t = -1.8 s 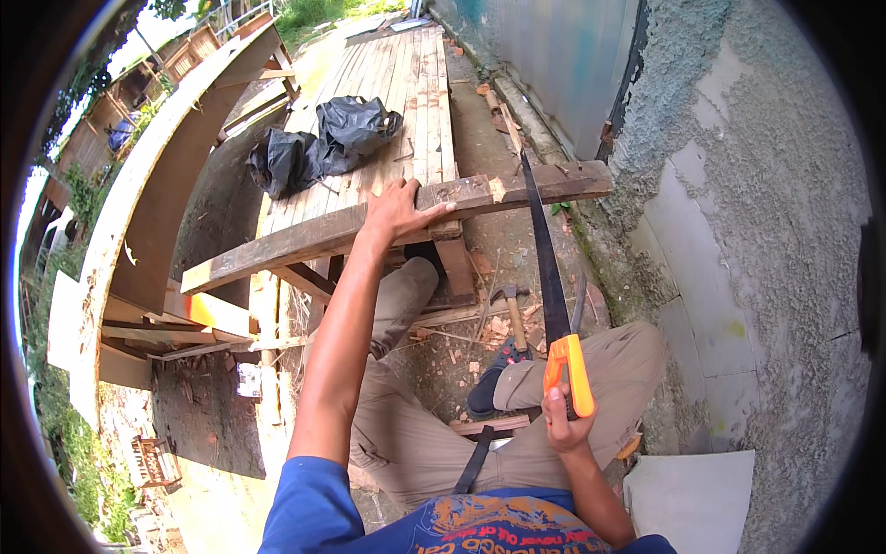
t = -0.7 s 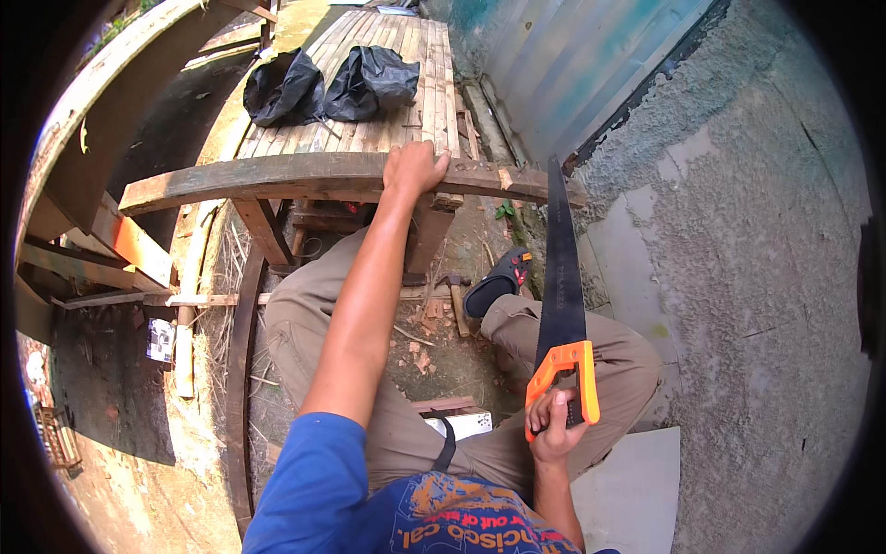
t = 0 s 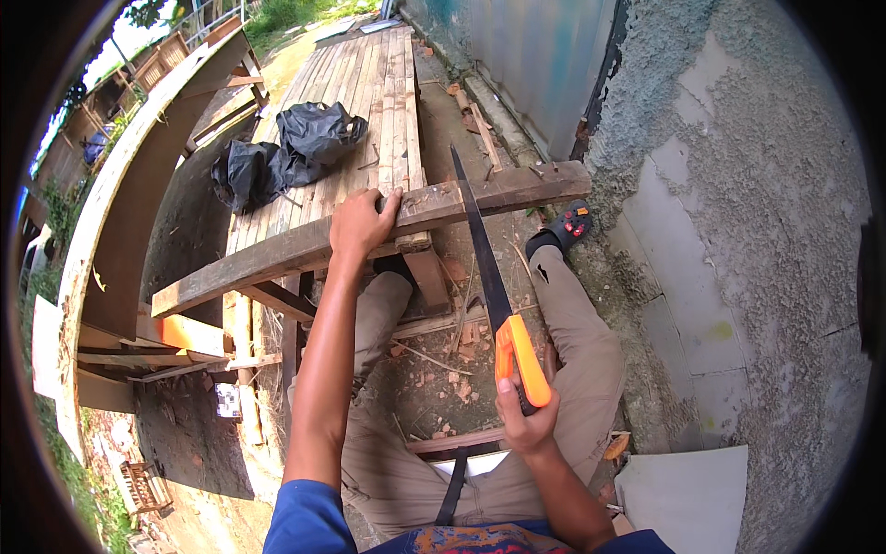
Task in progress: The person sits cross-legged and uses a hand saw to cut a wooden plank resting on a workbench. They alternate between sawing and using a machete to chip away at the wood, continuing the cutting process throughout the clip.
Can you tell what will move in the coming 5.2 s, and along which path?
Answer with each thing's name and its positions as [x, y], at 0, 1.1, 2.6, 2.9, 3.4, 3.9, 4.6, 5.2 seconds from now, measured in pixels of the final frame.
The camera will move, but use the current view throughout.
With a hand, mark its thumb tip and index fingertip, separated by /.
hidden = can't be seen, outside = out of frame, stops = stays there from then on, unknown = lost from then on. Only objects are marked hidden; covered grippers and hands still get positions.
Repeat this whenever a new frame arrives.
hand saw with orange handle: [496, 298] [509, 322] [498, 294] [489, 296] [492, 290] [486, 311] [492, 324] [501, 295]
long brown wooden plank with nails: [374, 222] [376, 219] [366, 217] [363, 217] [356, 221] [356, 223] [363, 219] [351, 225]
left hand: [398, 194]/[377, 205] [401, 193]/[378, 205] [400, 187]/[384, 198] [414, 181]/[398, 192] [423, 186]/[404, 193] [419, 188]/[405, 194] [414, 185]/[401, 191] [428, 186]/[416, 191]
right hand: [501, 384]/[502, 394] [512, 418]/[516, 429] [505, 388]/[509, 401] [491, 391]/[494, 408] [496, 383]/[499, 403] [485, 409]/[492, 423] [490, 427]/[494, 438] [498, 386]/[501, 394]

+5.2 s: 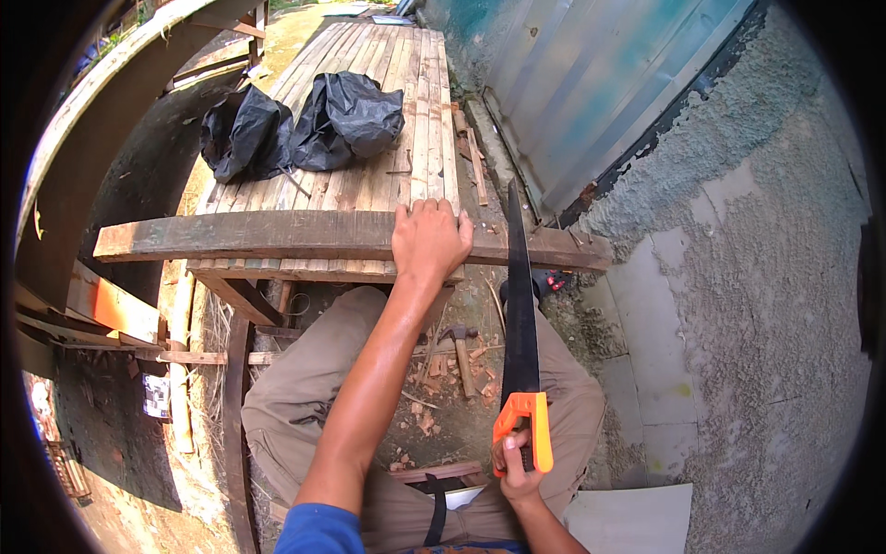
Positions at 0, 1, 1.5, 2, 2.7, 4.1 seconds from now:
hand saw with orange handle: [521, 346] [517, 309] [483, 327] [487, 327] [490, 343] [505, 281]
long brown wooden plank with nails: [360, 234] [339, 225] [394, 234] [388, 222] [386, 229] [373, 235]
left hand: [462, 216]/[441, 216] [467, 214]/[446, 210] [441, 213]/[419, 214] [445, 195]/[420, 198] [453, 206]/[428, 208] [452, 214]/[432, 215]
right hand: [510, 434]/[512, 441] [500, 384]/[497, 384] [468, 417]/[475, 419] [482, 414]/[486, 417] [480, 423]/[483, 427] [487, 374]/[492, 384]

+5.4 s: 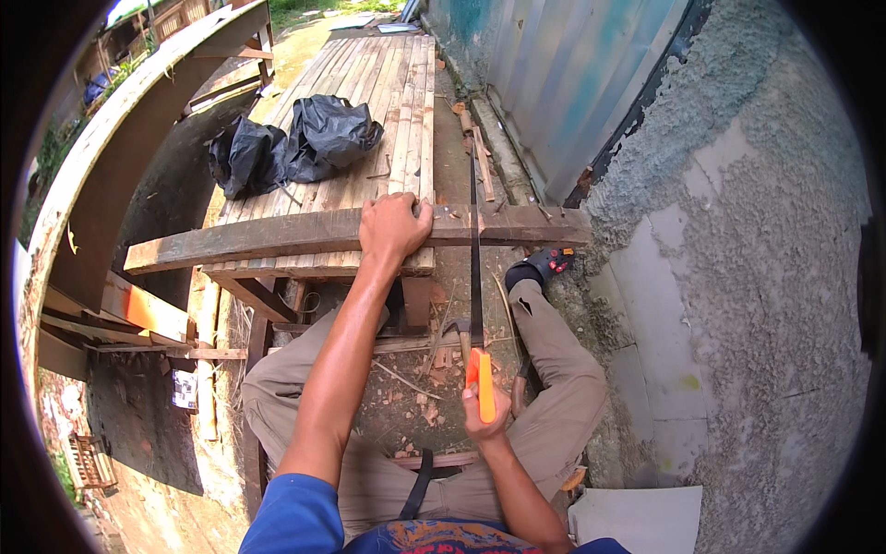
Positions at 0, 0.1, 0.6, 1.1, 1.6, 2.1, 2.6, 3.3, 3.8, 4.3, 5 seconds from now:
hand saw with orange handle: [476, 298] [480, 340] [473, 314] [476, 276] [480, 258] [486, 258] [474, 315] [490, 291] [483, 329] [498, 355] [498, 298]
right hand: [465, 393]/[471, 402] [470, 427]/[475, 433] [458, 407]/[466, 414] [458, 366]/[465, 376] [468, 343]/[472, 358] [472, 336]/[476, 350] [464, 404]/[467, 414] [491, 373]/[494, 387] [477, 414]/[481, 422] [499, 438]/[499, 446] [510, 365]/[507, 374]

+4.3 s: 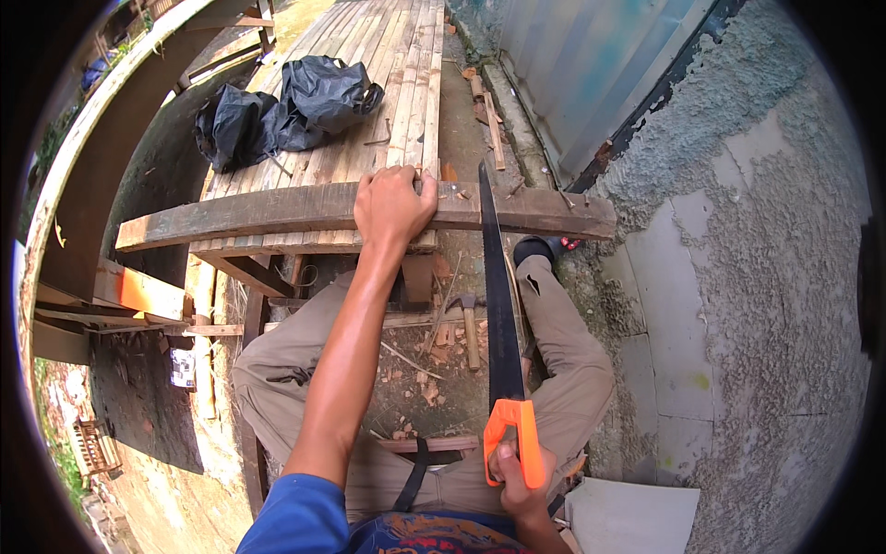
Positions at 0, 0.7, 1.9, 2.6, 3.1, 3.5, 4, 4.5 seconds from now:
hand saw with orange handle: [504, 346] [507, 286] [518, 259] [510, 240] [494, 347] [492, 239] [482, 206] [494, 246]
long brown wooden plank with nails: [363, 205] [355, 213] [357, 209] [369, 207] [388, 208] [384, 207] [391, 202] [400, 204]
right hand: [501, 438]/[501, 446] [518, 364]/[513, 373] [594, 360]/[544, 358] [540, 337]/[511, 337] [484, 486]/[483, 468] [475, 349]/[477, 338] [468, 262]/[474, 263] [478, 332]/[477, 315]

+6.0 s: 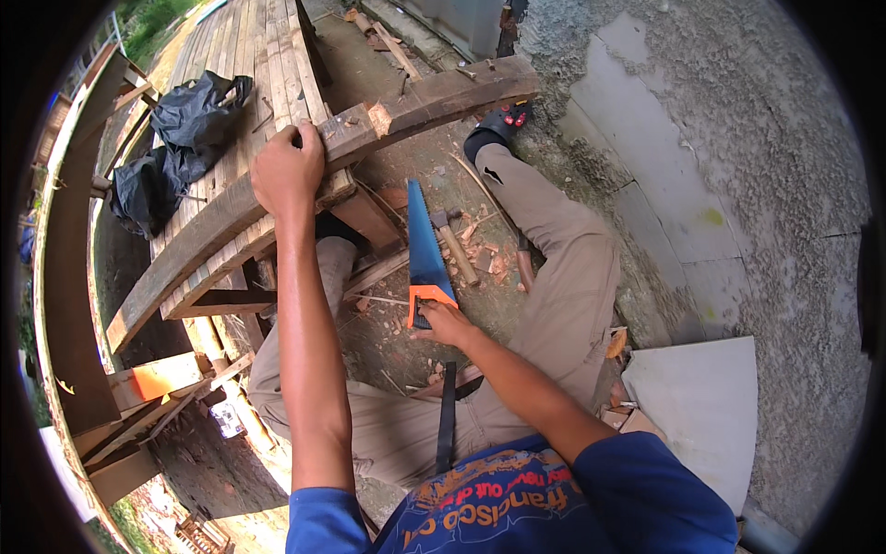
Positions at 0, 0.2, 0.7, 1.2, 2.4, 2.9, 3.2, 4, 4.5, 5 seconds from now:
long brown wooden plank with nails: [298, 161] [301, 156] [314, 149] [289, 168] [263, 192] [264, 186] [265, 185] [270, 190] [270, 187] [270, 182]
machete with wooden handle: [523, 253] [523, 253] [510, 245] [482, 230] [396, 158] [425, 127] [426, 126] [395, 160] [382, 192] [435, 141]
left hand: [307, 121]/[297, 132] [304, 123]/[292, 134] [298, 124]/[288, 136] [306, 123]/[300, 135] [265, 147]/[270, 162] stops
right hand: [417, 329]/[427, 310] [463, 261]/[474, 256] [499, 267]/[517, 263] [471, 245]/[477, 254] [459, 185]/[440, 208] [465, 176]/[447, 198] [454, 179]/[440, 202] [447, 193]/[436, 219] [432, 222]/[428, 244] [462, 204]/[447, 228]

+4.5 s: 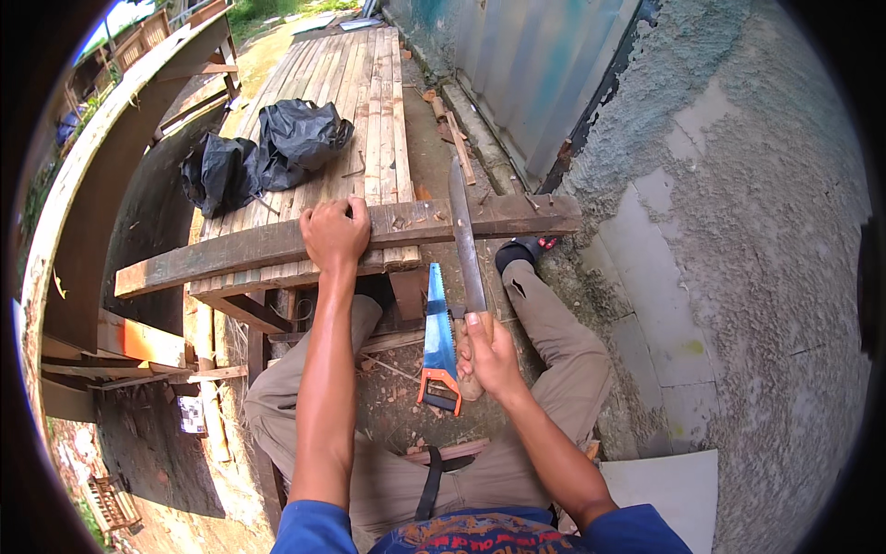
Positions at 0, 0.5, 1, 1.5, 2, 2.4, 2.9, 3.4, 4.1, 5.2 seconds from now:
long brown wooden plank with nails: [346, 230] [348, 226] [349, 231] [348, 229] [353, 225] [348, 231] [346, 230] [351, 226] [356, 230] [366, 227]
machete with wooden handle: [471, 277] [525, 255] [495, 270] [481, 281] [481, 281] [485, 286] [474, 295] [474, 290] [513, 349] [497, 305]
left hand: [355, 196]/[347, 203] [354, 195]/[349, 205] [355, 197]/[347, 206] [353, 195]/[346, 203] [354, 194]/[346, 205] [351, 196]/[343, 205] [351, 196]/[346, 208] [351, 195]/[345, 207] [362, 208]/[356, 203] [392, 203]/[374, 210]
right hand: [479, 310]/[466, 327] [509, 303]/[488, 318] [501, 309]/[485, 328] [492, 315]/[480, 334] [504, 308]/[488, 325] [495, 319]/[482, 340] [487, 332]/[476, 349] [488, 329]/[475, 347] [508, 387]/[490, 397] [487, 353]/[469, 362]

